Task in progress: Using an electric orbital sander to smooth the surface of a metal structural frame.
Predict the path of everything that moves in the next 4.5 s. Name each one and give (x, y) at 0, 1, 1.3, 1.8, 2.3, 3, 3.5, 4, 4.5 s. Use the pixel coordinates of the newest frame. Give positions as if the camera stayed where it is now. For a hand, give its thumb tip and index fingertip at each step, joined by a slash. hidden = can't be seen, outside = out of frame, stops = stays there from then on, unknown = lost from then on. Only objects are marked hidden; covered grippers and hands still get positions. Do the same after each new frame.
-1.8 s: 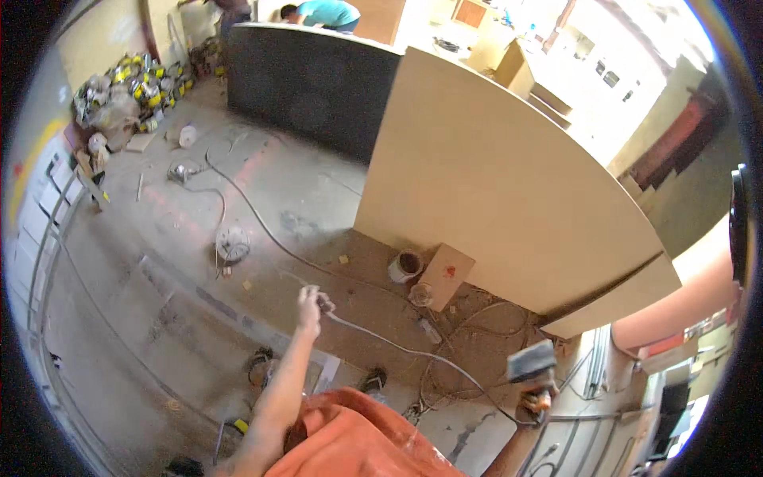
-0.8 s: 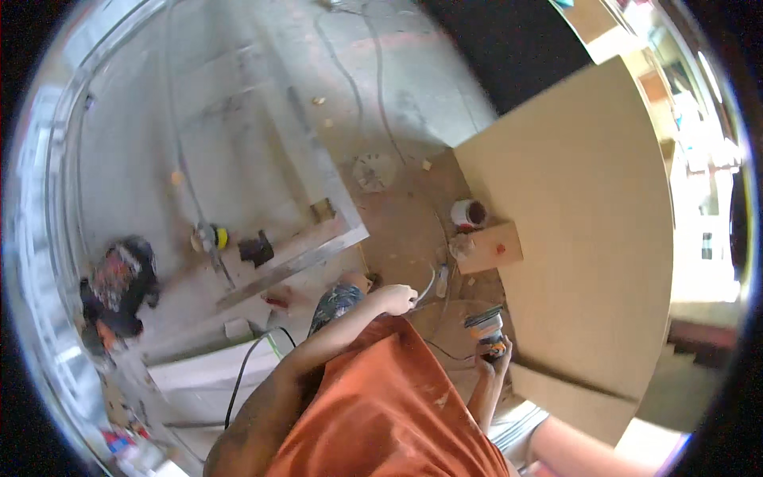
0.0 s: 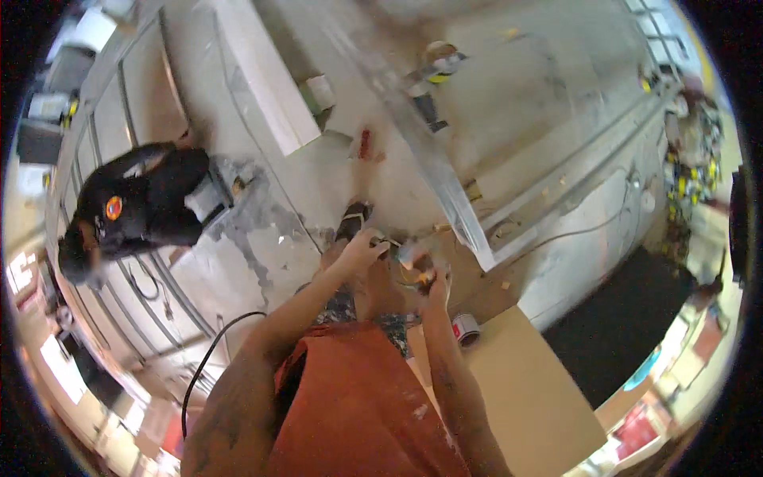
orange and grey orbital sander: (416, 267) (327, 128) (354, 91) (363, 85) (365, 87) (361, 88) stops
grey power cord: (389, 242) (349, 185) (349, 185) (349, 185) (349, 185) (349, 185) (349, 185) hidden hidden
left hand: (387, 243)/(380, 233) (314, 130)/(312, 130) (339, 87)/(336, 87) (343, 83)/(339, 81) (345, 84)/(343, 84) (346, 87)/(341, 77) stops
right hand: (441, 259)/(436, 258) (365, 118)/(362, 110) (422, 77)/(425, 76) (402, 88)/(406, 82) stops

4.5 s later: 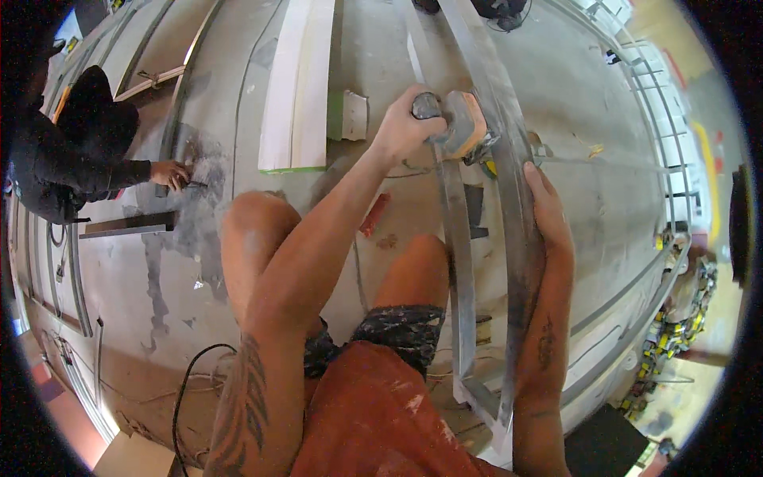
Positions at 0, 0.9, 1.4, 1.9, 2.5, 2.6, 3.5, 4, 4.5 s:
orange and grey orbital sander: (454, 123) (456, 124) (458, 121) (459, 89) (455, 76) (453, 90) (461, 126) (460, 123) (466, 121)
left hand: (442, 121)/(436, 101) (443, 119)/(436, 101) (450, 111)/(433, 95) (450, 73)/(432, 67) (444, 58)/(426, 55) (442, 71)/(424, 68) (451, 113)/(436, 102) (452, 115)/(436, 101) (458, 114)/(441, 97)

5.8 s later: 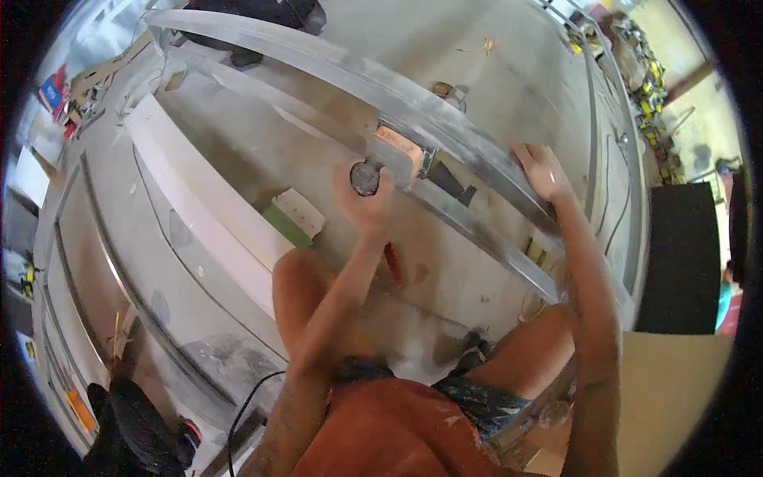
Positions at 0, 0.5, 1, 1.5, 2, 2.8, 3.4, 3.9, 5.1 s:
orange and grey orbital sander: (391, 159) (406, 169) (411, 171) (411, 170) (407, 171) (415, 176) (411, 174) (413, 175) (401, 212)
left hand: (383, 165)/(361, 156) (404, 181)/(379, 177) (408, 188)/(377, 172) (394, 180)/(371, 176) (405, 186)/(371, 176) (418, 192)/(378, 184) (413, 190)/(376, 182) (415, 189)/(377, 180) (396, 222)/(363, 216)
right hand: (515, 141)/(516, 149) (527, 165)/(528, 177) (425, 230)/(439, 215) (425, 215)/(430, 203) (422, 218)/(427, 211) (436, 221)/(442, 220) (431, 218)/(434, 216) (430, 218)/(436, 219) (405, 254)/(420, 246)

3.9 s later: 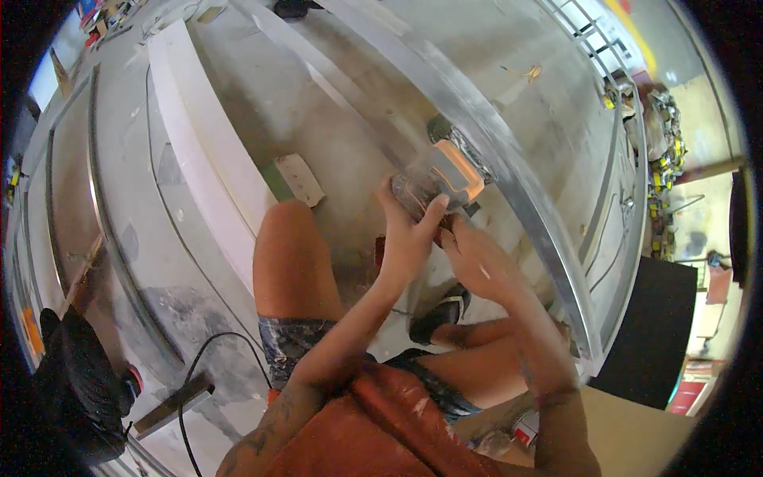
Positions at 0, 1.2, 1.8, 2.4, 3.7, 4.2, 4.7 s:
orange and grey orbital sander: (440, 179) (412, 212) (390, 250) (418, 283) (423, 280) (399, 282) (401, 287)
worn sandpaper piece: hidden hidden hidden hidden (428, 277) (403, 279) hidden
left hand: (440, 194)/(398, 172) (406, 222)/(370, 205) (378, 243)/(369, 240) (413, 273)/(393, 255) (406, 251)/(403, 252) (394, 252)/(381, 248) (401, 259)/(388, 251)
right hand: (446, 228)/(449, 231) (406, 257)/(421, 253) (377, 285)/(389, 281) (396, 307)/(406, 300) (414, 287)/(440, 283) (389, 294)/(407, 272) (414, 277)/(400, 272)

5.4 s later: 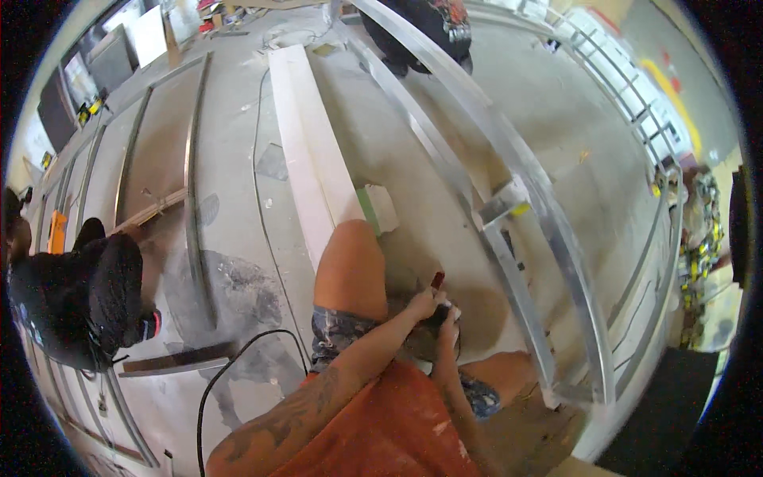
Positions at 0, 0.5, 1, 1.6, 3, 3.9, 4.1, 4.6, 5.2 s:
orange and grey orbital sander: (439, 316) (439, 309) (436, 330) (440, 319) (442, 327) (445, 300) (454, 306) (457, 315) (455, 306)
worn sandpaper piece: hidden hidden hidden hidden (444, 325) (452, 295) (461, 302) (466, 313) (465, 303)
left hand: (446, 296)/(438, 296) (443, 291)/(432, 285) (439, 306)/(440, 303) (434, 302)/(447, 293) (437, 302)/(442, 300) (445, 293)/(446, 288) (444, 304)/(448, 295) (451, 311)/(456, 295) (450, 302)/(451, 291)
right hand: (456, 308)/(450, 313) (460, 304)/(452, 307) (469, 318)/(467, 325) (460, 324)/(464, 314) (455, 331)/(458, 321) (442, 315)/(463, 311) (453, 312)/(464, 315) (457, 321)/(463, 330) (456, 311)/(465, 321)

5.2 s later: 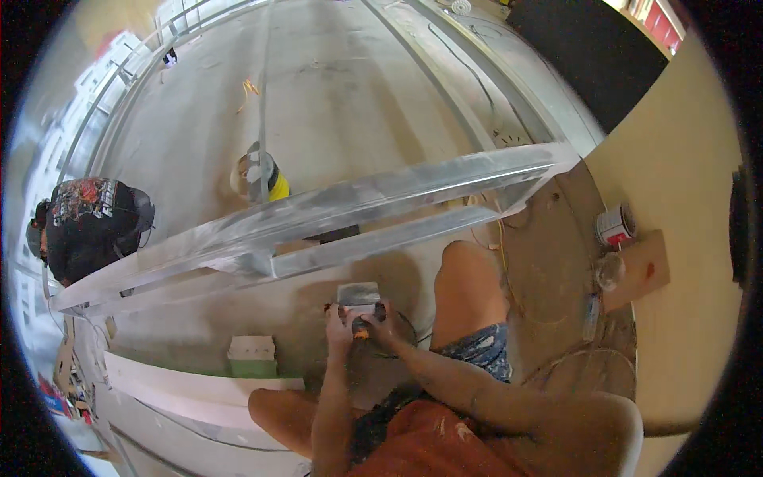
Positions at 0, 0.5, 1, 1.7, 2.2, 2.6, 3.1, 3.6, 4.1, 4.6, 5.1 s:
orange and grey orbital sander: (359, 305) (364, 307) (357, 307) (362, 327) (371, 325) (371, 328) (383, 324) (386, 320) (381, 338) (397, 331) (360, 330)
worn sandpaper piece: (358, 293) (363, 297) (356, 300) (358, 317) (382, 273) hidden hidden hidden hidden hidden hidden
black sandpaper sheet: (334, 234) (334, 234) (334, 234) (334, 234) (334, 234) (334, 234) (334, 234) (343, 208) (330, 227) stops
red sandpaper strip: (336, 315) (336, 315) (336, 315) (336, 315) (336, 315) (336, 315) (336, 315) (336, 315) (336, 315) (334, 315) (498, 250)
left hand: (353, 309)/(343, 303) (357, 310)/(347, 309) (349, 317)/(351, 317) (359, 325)/(333, 305) (361, 328)/(352, 310) (358, 323)/(350, 313) (372, 316)/(356, 317) (375, 314)/(359, 314) (402, 317)/(389, 309) (414, 317)/(409, 303) (349, 314)/(341, 314)
right hand: (362, 313)/(378, 296) (367, 313)/(378, 299) (367, 309)/(375, 300) (362, 313)/(363, 306) (405, 263)/(406, 260) (376, 264)/(377, 263) (360, 253)/(361, 239) (340, 214)/(342, 199) (352, 281)/(332, 280) (351, 294)/(340, 293) (511, 270)/(511, 258)

